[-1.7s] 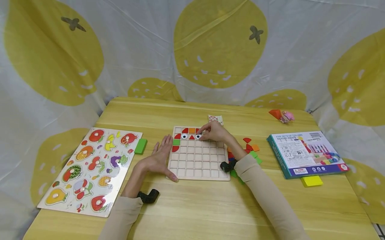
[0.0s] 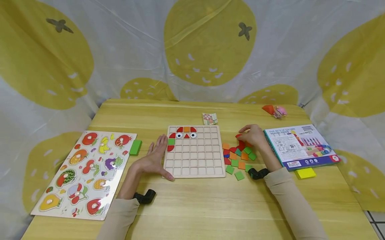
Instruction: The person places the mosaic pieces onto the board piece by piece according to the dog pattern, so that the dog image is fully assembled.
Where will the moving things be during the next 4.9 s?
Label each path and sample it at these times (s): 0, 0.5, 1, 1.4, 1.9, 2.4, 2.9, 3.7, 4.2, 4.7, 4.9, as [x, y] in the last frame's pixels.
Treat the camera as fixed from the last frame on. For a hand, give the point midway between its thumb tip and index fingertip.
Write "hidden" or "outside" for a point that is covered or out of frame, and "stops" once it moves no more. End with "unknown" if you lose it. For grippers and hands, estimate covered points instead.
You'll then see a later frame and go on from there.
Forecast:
red quarter-circle tile: [238, 136] [232, 136] [221, 134] [185, 141] [179, 142] stops
red quarter-circle tile: [242, 143] [242, 143] [242, 143] [242, 143] [242, 143] [242, 143] hidden hidden [236, 139] [235, 135] [223, 134]
right hand: [235, 136] [228, 136] [218, 135] [182, 141] [174, 143] [179, 140] [232, 141] [227, 137] [231, 137] [230, 137] [217, 136]

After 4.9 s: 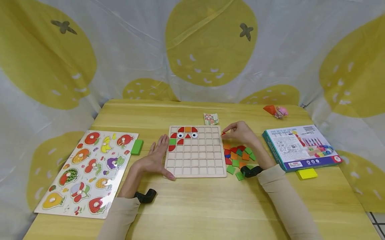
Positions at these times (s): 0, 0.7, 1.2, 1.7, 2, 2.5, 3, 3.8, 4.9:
red quarter-circle tile: [224, 134] [178, 148] stops
orange square tile: [227, 147] [227, 147] [227, 147] [227, 147] [227, 146] [227, 145] [228, 140] [201, 142] [187, 148]
right hand: [218, 136] [176, 149] [175, 148] [177, 147] [200, 141] [224, 145] [224, 141] [198, 143] [191, 144]

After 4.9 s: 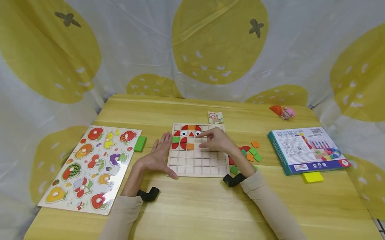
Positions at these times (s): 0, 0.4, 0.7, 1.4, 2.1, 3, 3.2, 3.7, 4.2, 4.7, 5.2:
red quarter-circle tile: [238, 150] [238, 150] [237, 148] [237, 141] [212, 138] [198, 140] stops
red quarter-circle tile: [231, 152] [231, 152] [231, 152] [231, 152] [231, 152] [231, 152] [231, 152] [231, 152] [231, 146] [232, 144] [206, 145]
right hand: [195, 143] [232, 146] [232, 145] [232, 142] [208, 139] [195, 141] [195, 141] [224, 145] [227, 144] [226, 145] [200, 147]

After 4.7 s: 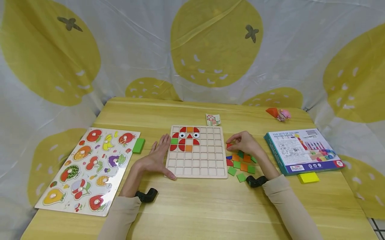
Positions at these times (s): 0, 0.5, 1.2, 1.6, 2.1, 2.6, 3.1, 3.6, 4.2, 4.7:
red quarter-circle tile: [229, 145] [204, 146] [196, 148] stops
red quarter-circle tile: [243, 149] [243, 149] [243, 149] [243, 149] [243, 149] [233, 141] [231, 138] [205, 136] stops
right hand: [223, 146] [198, 148] [191, 149] [198, 145] [239, 149] [230, 143] [227, 139] [202, 137] [199, 137] [223, 138]

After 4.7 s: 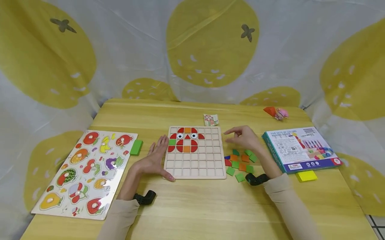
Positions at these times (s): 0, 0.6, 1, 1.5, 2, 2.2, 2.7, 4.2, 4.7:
green square tile: [249, 153] [248, 151] [246, 149] [243, 149] [227, 143] [211, 142] [202, 142] stops
red quarter-circle tile: [228, 163] [228, 163] [228, 163] [228, 163] [228, 163] [228, 163] [228, 163] [228, 162] [231, 154]
right hand: [221, 138] [244, 151] [243, 150] [239, 150] [224, 144] [208, 143] [199, 142] [223, 164] [227, 156]

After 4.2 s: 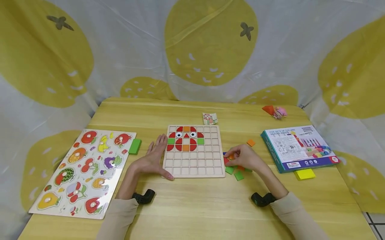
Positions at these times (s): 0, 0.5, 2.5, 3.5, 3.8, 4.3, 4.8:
red quarter-circle tile: [227, 161] [230, 153] [200, 147] stops
right hand: [221, 162] [226, 155] [197, 149] [198, 148] [203, 147] [232, 152] [233, 159]

